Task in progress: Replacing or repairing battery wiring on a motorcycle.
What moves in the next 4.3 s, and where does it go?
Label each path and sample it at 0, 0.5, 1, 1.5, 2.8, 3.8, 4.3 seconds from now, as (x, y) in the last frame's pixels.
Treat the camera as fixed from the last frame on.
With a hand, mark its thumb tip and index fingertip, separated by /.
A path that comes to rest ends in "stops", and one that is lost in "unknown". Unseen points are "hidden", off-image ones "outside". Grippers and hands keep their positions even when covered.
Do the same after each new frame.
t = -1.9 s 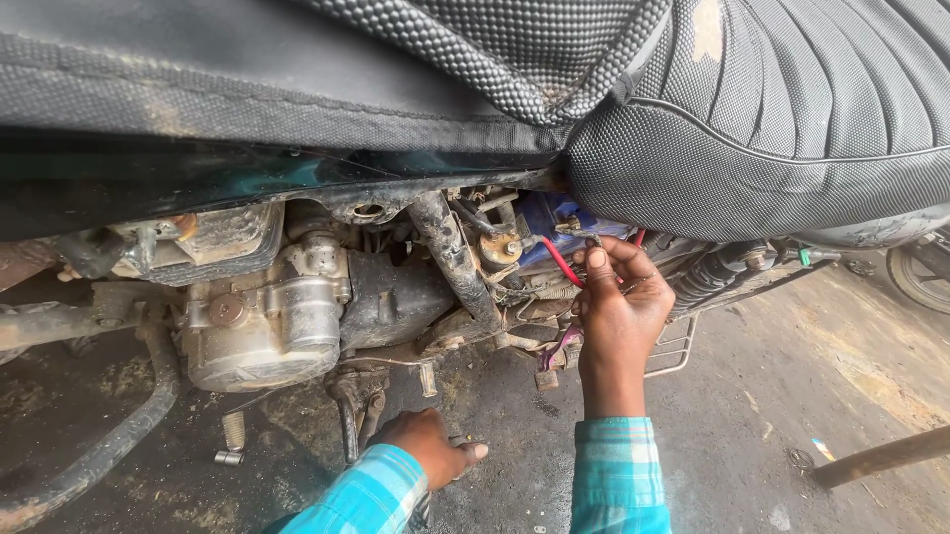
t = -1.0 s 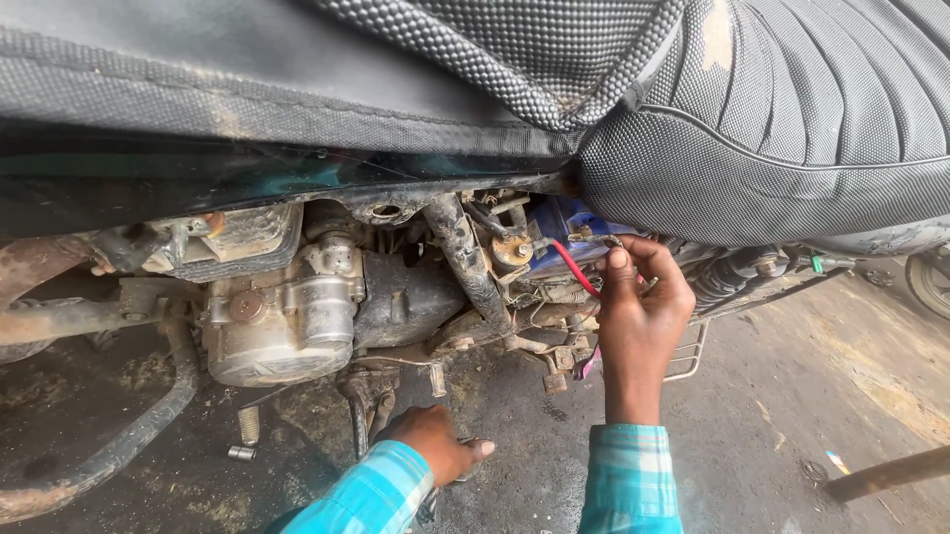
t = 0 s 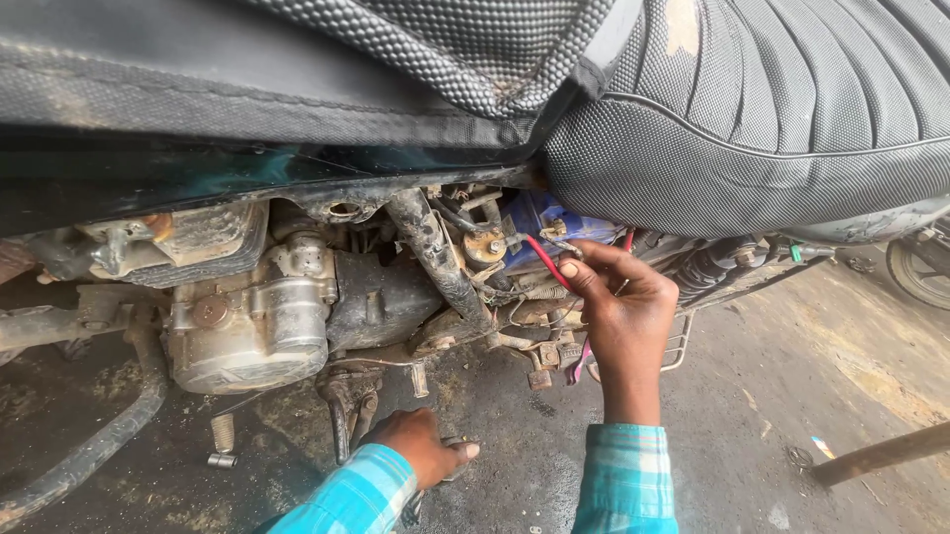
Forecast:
keys with pink tag: (580, 360) (592, 363) hidden hidden (603, 363) (603, 370) hidden
short black battery wire: (563, 245) (566, 248) (572, 241) (566, 210) (557, 237) stops
left hand: (478, 450)/(424, 439) (478, 452)/(423, 440) (477, 451)/(423, 435) (481, 451)/(428, 434) (472, 446)/(418, 434) (468, 442)/(414, 430) (463, 439)/(410, 430)
right hand: (564, 261)/(580, 240) (571, 265)/(585, 248) (557, 252)/(590, 245) (545, 221)/(590, 227) (625, 241)/(636, 229) (582, 243)/(617, 232) (523, 249)/(633, 220)

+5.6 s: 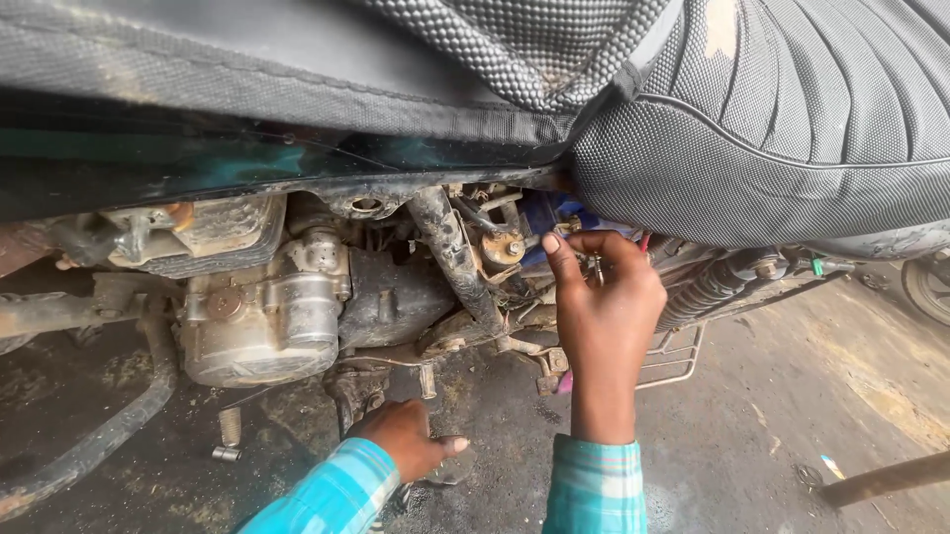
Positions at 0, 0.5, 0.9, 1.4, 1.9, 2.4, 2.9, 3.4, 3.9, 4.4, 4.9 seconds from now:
keys with pink tag: (566, 381) (574, 371) (575, 375) (576, 380) (588, 384) (600, 388) stops
short black battery wire: (580, 252) (573, 239) (563, 238) (559, 238) (581, 243) (573, 243) (573, 245) (577, 241) (585, 235) (580, 237) (578, 248)
thin dark harness wire: (527, 314) (527, 314) (527, 314) (527, 314) (527, 314) (527, 314) (527, 314) (527, 314) (527, 314) (527, 314) (509, 291)
left hand: (466, 445)/(415, 434) (466, 444)/(413, 433) (467, 443)/(414, 431) (466, 443)/(415, 429) (466, 443)/(414, 435) (465, 442)/(413, 433) (467, 442)/(413, 432) (466, 442)/(415, 435) (470, 439)/(416, 429) (471, 439)/(419, 426) (478, 427)/(426, 421)
right hand: (549, 240)/(574, 248) (563, 245)/(569, 248) (552, 247)/(569, 255) (554, 254)/(570, 249) (581, 249)/(588, 241) (585, 254)/(588, 245) (580, 262)/(589, 249) (583, 259)/(592, 246) (593, 260)/(602, 244) (584, 267)/(589, 248) (520, 299)/(526, 275)

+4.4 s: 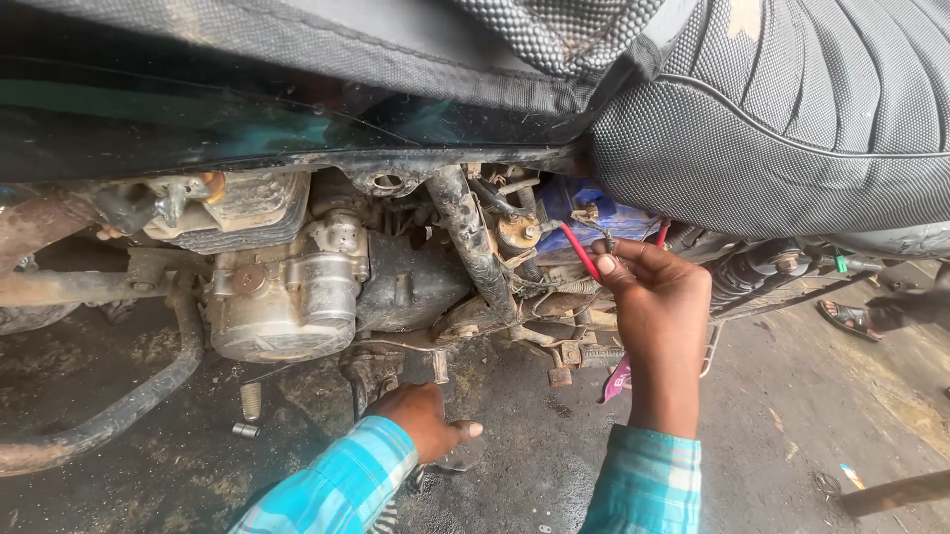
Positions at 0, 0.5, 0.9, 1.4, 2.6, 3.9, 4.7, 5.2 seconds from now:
keys with pink tag: (617, 380) (613, 377) (585, 410) (536, 385) (545, 392) (533, 410) (541, 403) (532, 408)
short black battery wire: (594, 227) (589, 248) stops
thin dark harness wire: (537, 303) (522, 282) (540, 284) (519, 251) (549, 263) (539, 262) (531, 259) (531, 263)
left hand: (480, 431)/(428, 417) (487, 420)/(435, 412) (510, 409)/(465, 382) (517, 391)/(473, 351) (450, 267)/(412, 204) (430, 301)/(410, 242) (427, 302)/(400, 246) (428, 303)/(411, 254)
right hand: (597, 259)/(602, 240) (531, 291)/(538, 267) (540, 281)/(556, 259) (523, 267)/(542, 252) (556, 273)/(562, 260) (549, 275)/(558, 265) (539, 273)/(550, 256) (540, 275)/(551, 265)

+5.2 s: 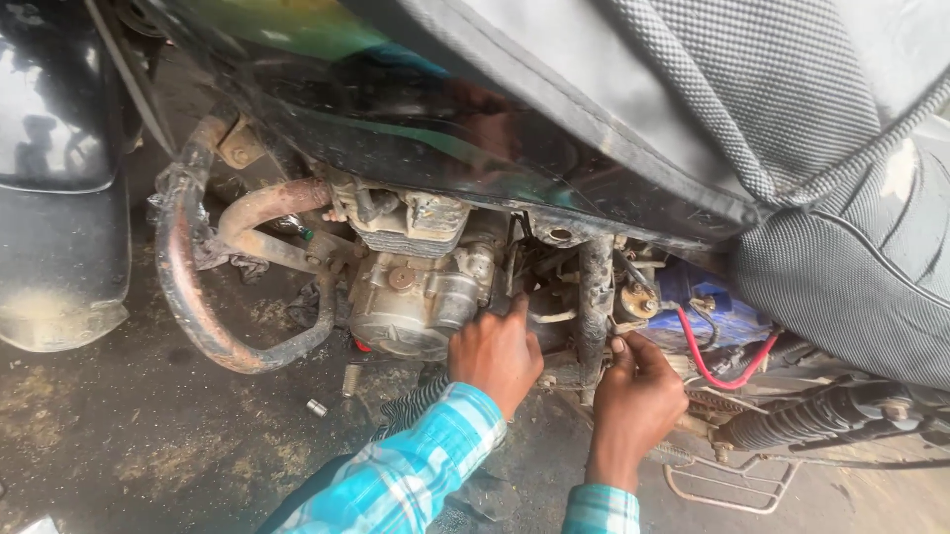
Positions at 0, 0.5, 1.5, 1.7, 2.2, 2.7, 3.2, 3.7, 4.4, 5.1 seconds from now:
thin dark harness wire: (615, 331) (608, 338) (611, 353) (608, 356) (614, 361) (612, 361) (614, 362) (612, 362) (610, 362) (619, 360)
left hand: (525, 334)/(522, 292) (531, 338)/(525, 282) (601, 356)/(599, 337) (597, 352)/(598, 342) (595, 363)/(601, 354) (600, 358)/(602, 356) (592, 360)/(595, 358) (593, 361)/(593, 358) (596, 364)/(592, 366) (600, 364)/(605, 355)
right hand: (621, 342)/(632, 338) (621, 345)/(643, 347) (627, 366)/(622, 350) (626, 367)/(627, 352) (626, 364)/(625, 357) (624, 365)/(621, 363) (638, 361)/(620, 361) (633, 363)/(620, 362) (624, 362)/(617, 357) (638, 364)/(629, 362)

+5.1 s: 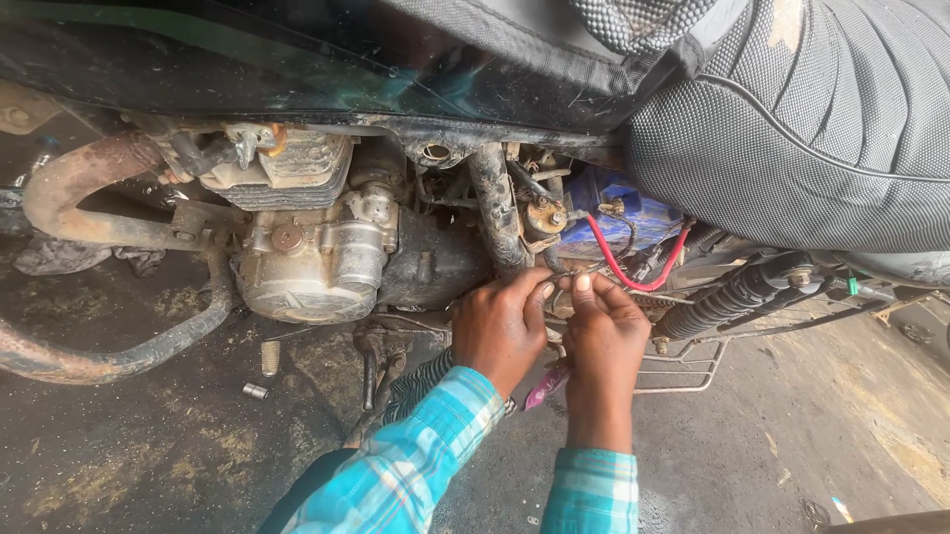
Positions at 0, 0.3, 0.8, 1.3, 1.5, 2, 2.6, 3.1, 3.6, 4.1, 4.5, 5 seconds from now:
keys with pink tag: (545, 386) (558, 386) (592, 388) (618, 360) (618, 356) (617, 348) (616, 339) (621, 340) (617, 334) hidden hidden hidden
short black battery wire: (628, 228) (628, 228) (628, 228) (613, 212) (609, 206) (617, 197) (626, 201) (629, 208) (620, 196) hidden hidden hidden
thin dark harness wire: (563, 277) (570, 278) (562, 280) (565, 273) (563, 265) (564, 269) (566, 271) (573, 273) stops
left hand: (542, 286)/(546, 274) (548, 294)/(555, 270) (546, 289)/(550, 280) (548, 294)/(556, 278) (552, 294)/(554, 267) (556, 306)/(559, 265) (553, 299)/(557, 265) (552, 304)/(561, 271) (553, 307)/(567, 275) stops
right hand: (584, 277)/(575, 277) (597, 272)/(581, 275) (625, 265)/(621, 263) (620, 221)/(637, 211) (616, 220)/(636, 221) (619, 216)/(637, 215) (625, 221)/(646, 215) (626, 226)/(640, 219) (619, 202)/(639, 208) (609, 190)/(633, 212) (611, 186)/(625, 205) (616, 184)/(623, 198)

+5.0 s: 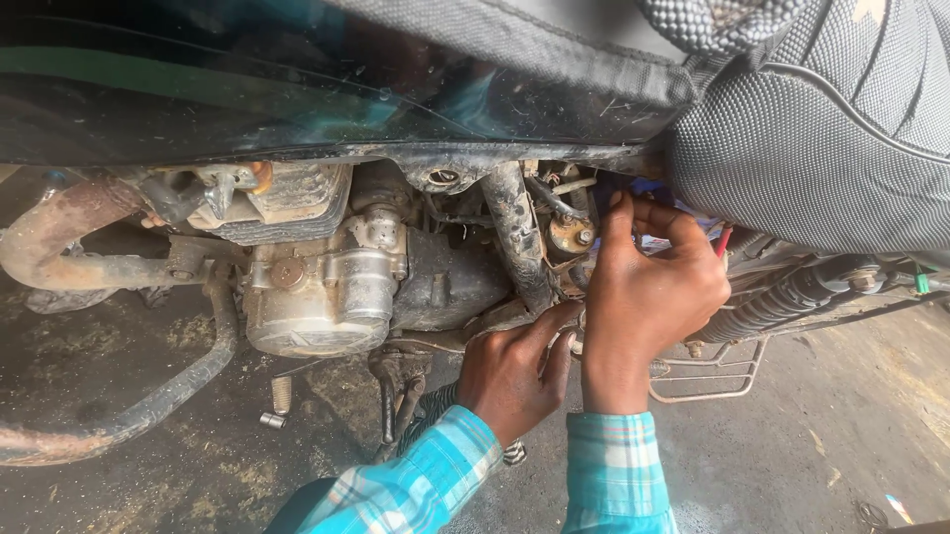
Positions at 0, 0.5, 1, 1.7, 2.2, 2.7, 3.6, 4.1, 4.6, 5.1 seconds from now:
keys with pink tag: hidden hidden (619, 360) (601, 370) (596, 379) (592, 379) (582, 384) (589, 369) (637, 373) (643, 399)
short black battery wire: hidden (627, 221) (616, 199) (616, 212) (617, 221) (615, 216) hidden hidden (617, 219) (616, 215)
left hand: (566, 339)/(576, 302) (566, 344)/(580, 300) (564, 346)/(579, 310) (564, 346)/(576, 316) (566, 347)/(577, 318) (568, 350)/(577, 326) (566, 349)/(575, 331) (568, 346)/(577, 330) (568, 347)/(576, 333) (573, 351)/(581, 338)
right hand: (626, 196)/(635, 211) (594, 198)/(632, 209) (607, 221)/(619, 195) (621, 207)/(630, 222) (639, 194)/(640, 232) (631, 195)/(632, 233) (620, 191)/(627, 241) (627, 200)/(636, 236) (646, 230)/(634, 232) (628, 252)/(624, 251)

